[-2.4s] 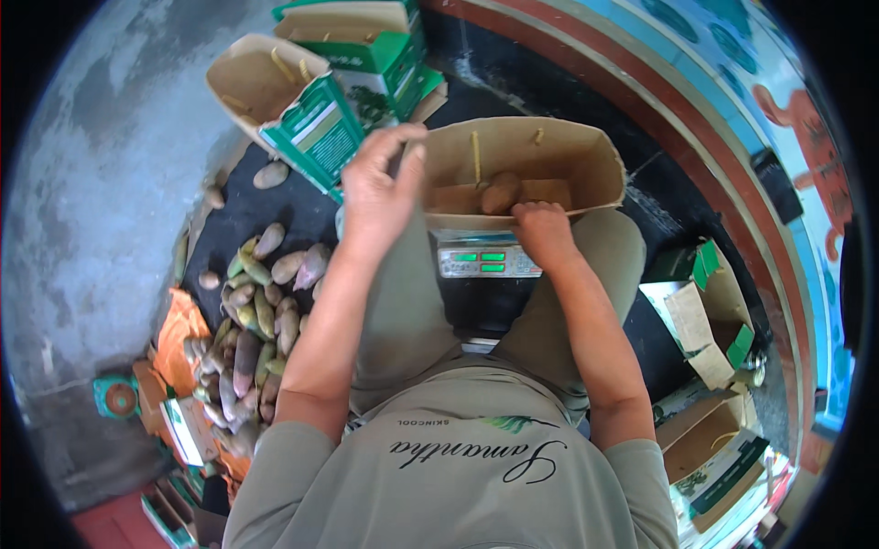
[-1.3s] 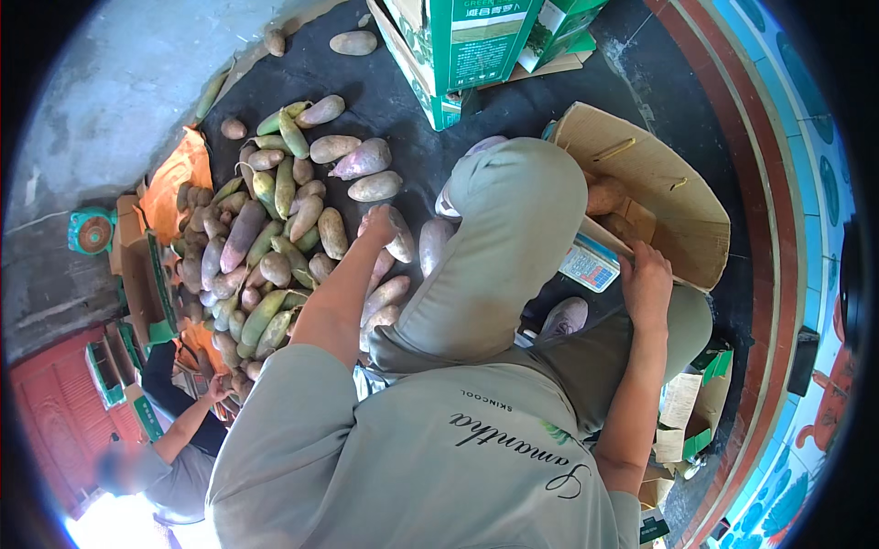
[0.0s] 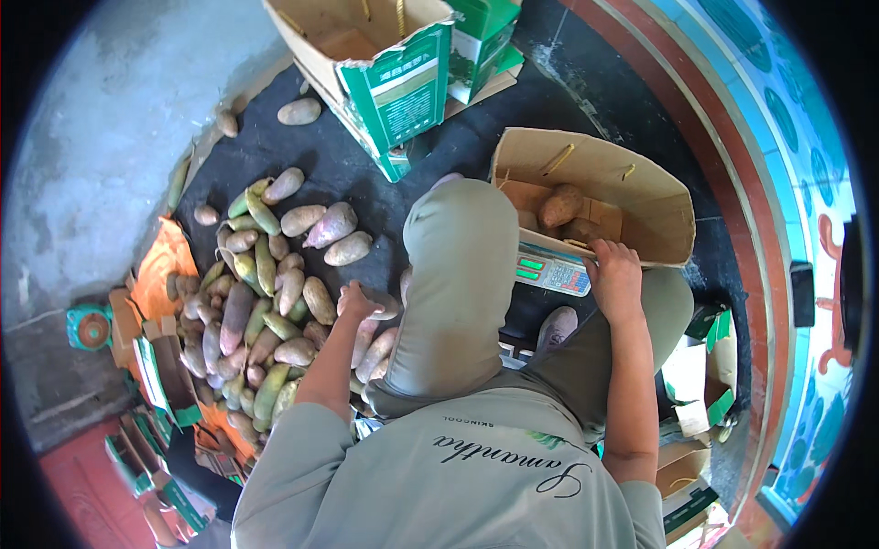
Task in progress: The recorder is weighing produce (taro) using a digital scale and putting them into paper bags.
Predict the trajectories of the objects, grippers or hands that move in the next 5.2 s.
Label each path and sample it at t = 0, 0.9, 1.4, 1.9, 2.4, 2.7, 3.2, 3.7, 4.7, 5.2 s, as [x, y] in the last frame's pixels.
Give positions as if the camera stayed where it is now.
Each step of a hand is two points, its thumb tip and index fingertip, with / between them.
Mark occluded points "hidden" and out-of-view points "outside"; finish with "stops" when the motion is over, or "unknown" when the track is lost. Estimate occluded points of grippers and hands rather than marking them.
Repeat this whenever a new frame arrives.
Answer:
gray-brown oval taro: [378, 303] [522, 144] [550, 193] stops
large pink-tipped taro: [364, 338] [364, 338] [364, 338] [364, 338] [364, 338] [358, 336] [357, 334] [362, 329] [325, 242] [622, 171]
left hand: [382, 311]/[358, 286] [525, 182]/[536, 111] [560, 179]/[583, 144] [359, 216]/[356, 203] [357, 330]/[351, 314] [362, 357]/[344, 331] [368, 354]/[341, 331] [368, 357]/[344, 329] [330, 265]/[306, 241] [544, 186]/[538, 99]
right hand: [591, 263]/[597, 248] [578, 257]/[586, 249] [577, 255]/[585, 247] [579, 257]/[588, 248] [596, 257]/[601, 242] [600, 255]/[607, 244] [601, 256]/[608, 245] [602, 259]/[608, 247] [583, 253]/[586, 247] [580, 252]/[576, 242]

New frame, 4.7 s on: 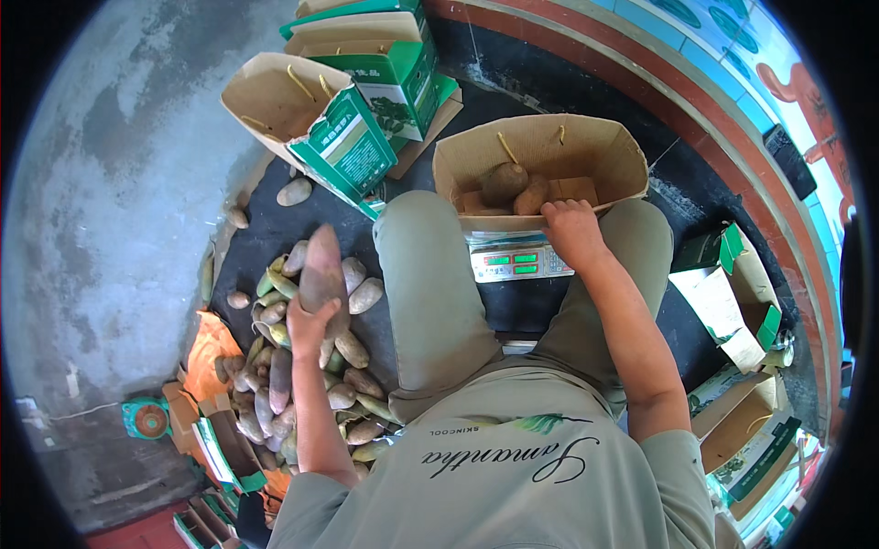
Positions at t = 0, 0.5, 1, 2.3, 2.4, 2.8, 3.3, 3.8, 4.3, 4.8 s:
large pink-tipped taro: [323, 279] [485, 129] [545, 180] hidden hidden hidden hidden [536, 205] stops
thick tan-brown taro: [421, 410] [421, 410] [421, 410] [421, 410] [421, 410] [421, 410] [434, 408] [402, 383] [274, 260] [464, 165]
left hand: [340, 303]/[319, 291] [457, 174]/[428, 113] [535, 198]/[528, 148] [410, 386]/[403, 374] [421, 397]/[412, 380] [438, 392]/[421, 373] [442, 386]/[438, 378] [405, 376]/[385, 361] [277, 272]/[242, 270] [469, 166]/[451, 130]
right hand: [554, 227]/[554, 220] [549, 226]/[543, 218] [544, 230]/[540, 222] [567, 227]/[566, 212] [567, 226]/[567, 211] [569, 221]/[569, 206] [568, 222]/[568, 206] [565, 227]/[566, 213] [545, 224]/[549, 213] [546, 230]/[549, 220]

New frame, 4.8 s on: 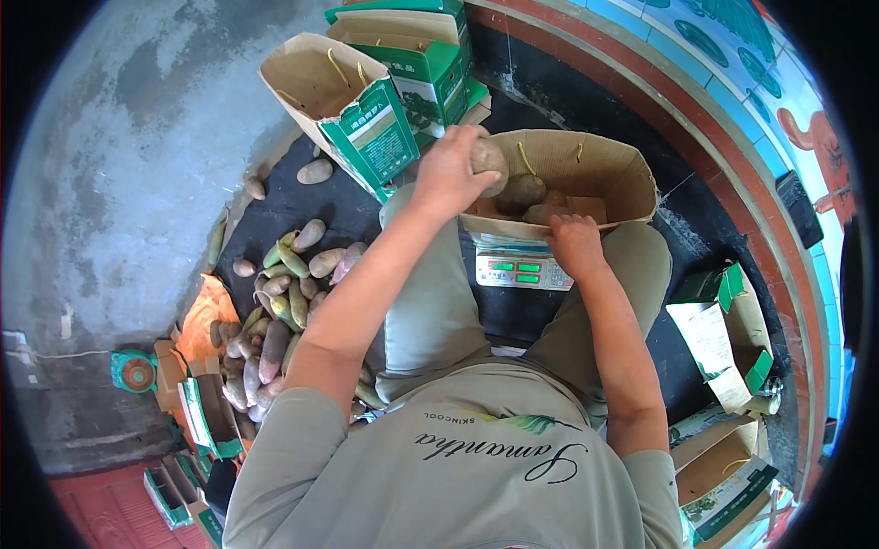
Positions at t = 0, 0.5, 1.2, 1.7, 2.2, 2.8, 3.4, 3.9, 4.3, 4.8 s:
brown paper bag with blue-white sides: [556, 185] [556, 185] [567, 178] [574, 177] [571, 177] [558, 188] [555, 185] [565, 185] [554, 187] [560, 181]
thick tan-brown taro: [485, 166] [508, 199] stops
long pinkish-brown taro: [405, 368] [405, 368] [405, 368] [414, 363] [418, 369] [381, 353] [393, 148] [594, 207] stops
left hand: [489, 168]/[477, 131] [365, 242]/[358, 231] [401, 388]/[391, 373] [429, 371]/[426, 346] [429, 369]/[433, 356] [383, 348]/[368, 332] [383, 164]/[346, 140] [522, 156]/[509, 131] [342, 250]/[337, 242] [353, 379]/[345, 371]
right hand: [554, 241]/[558, 232] [558, 243]/[562, 231] [577, 235]/[576, 216] [581, 235]/[582, 215] [577, 237]/[579, 219] [567, 242]/[568, 227] [556, 242]/[555, 234] [552, 251]/[555, 239] [557, 250]/[562, 238] [572, 241]/[572, 222]

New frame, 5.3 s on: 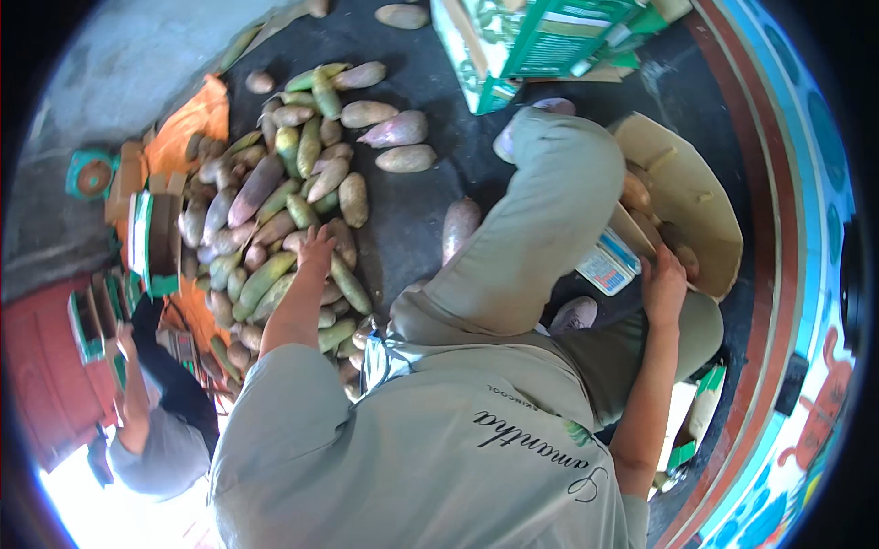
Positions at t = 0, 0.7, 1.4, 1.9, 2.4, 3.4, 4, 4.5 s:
brown paper bag with blue-white sides: [676, 206] [668, 206] [667, 204] [668, 206] [666, 195] [688, 223] stops
tapered brown taro: [302, 242] [305, 243] [303, 244] [341, 195] [367, 237] hidden hidden hidden
left hand: [326, 258]/[335, 240] [317, 259]/[325, 243] [321, 251]/[299, 226] [346, 191]/[318, 186] [386, 238]/[364, 224] unknown
right hand: [648, 261]/[659, 247] [642, 260]/[653, 255] [640, 258]/[651, 251] [637, 256]/[648, 250] [634, 247]/[646, 239] [665, 261]/[690, 248] outside outside

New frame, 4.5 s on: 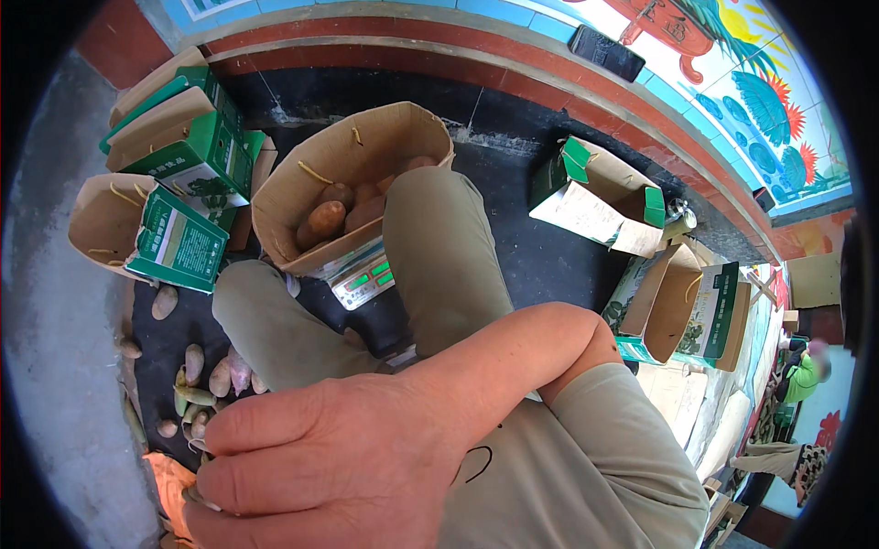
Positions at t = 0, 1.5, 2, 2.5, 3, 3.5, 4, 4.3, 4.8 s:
brown paper bag with blue-white sides: [350, 189] [350, 189] [350, 189] [350, 189] [351, 189] [348, 181] [346, 185] [350, 185] [418, 185]
tapered brown taro: hidden hidden [187, 383] [272, 209] [377, 171] stops
right hand: outside [422, 210]/[421, 190] [441, 200]/[439, 180] [455, 193]/[452, 175] [439, 201]/[436, 184] [403, 182]/[403, 170] [370, 123]/[367, 104] [380, 128]/[379, 128] [496, 171]/[502, 170]

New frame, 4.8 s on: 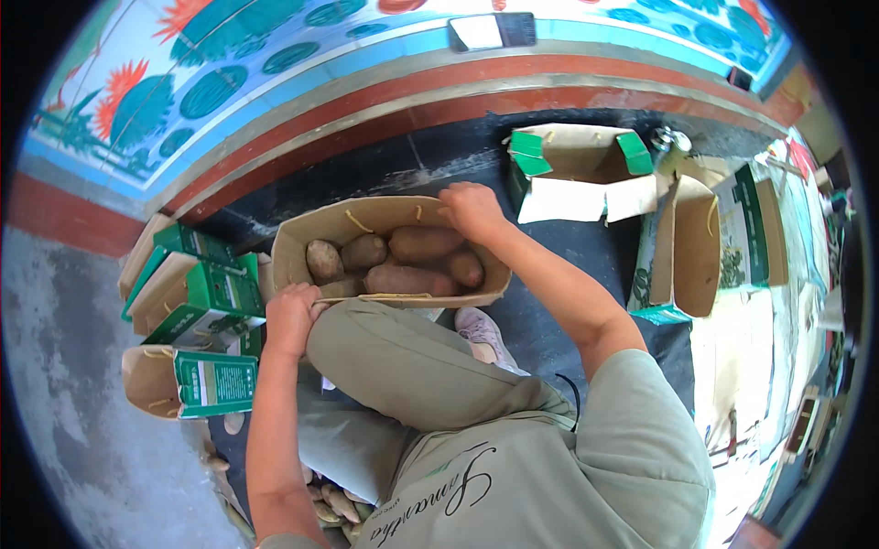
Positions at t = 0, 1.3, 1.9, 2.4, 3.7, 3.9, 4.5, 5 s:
brown paper bag with blue-white sides: [390, 254] [606, 310] [606, 310] [606, 310] [606, 310] [606, 310] [606, 310] hidden
brown paper bag with green printed sides: [680, 250] [690, 243] [707, 253] [729, 137] [306, 303] [303, 301] [316, 295] [322, 297]
left hand: [325, 307]/[319, 302] [487, 259]/[488, 253] [262, 314]/[271, 314] [253, 326]/[267, 322] [236, 358]/[245, 347] [241, 355]/[251, 344] [251, 350]/[261, 341] [249, 348]/[262, 341]
right hand: [447, 212]/[452, 208] [683, 275]/[687, 279] [687, 279]/[696, 277] [691, 244]/[700, 236] [392, 256]/[391, 256] [388, 261]/[387, 260] [269, 460]/[260, 454] outside

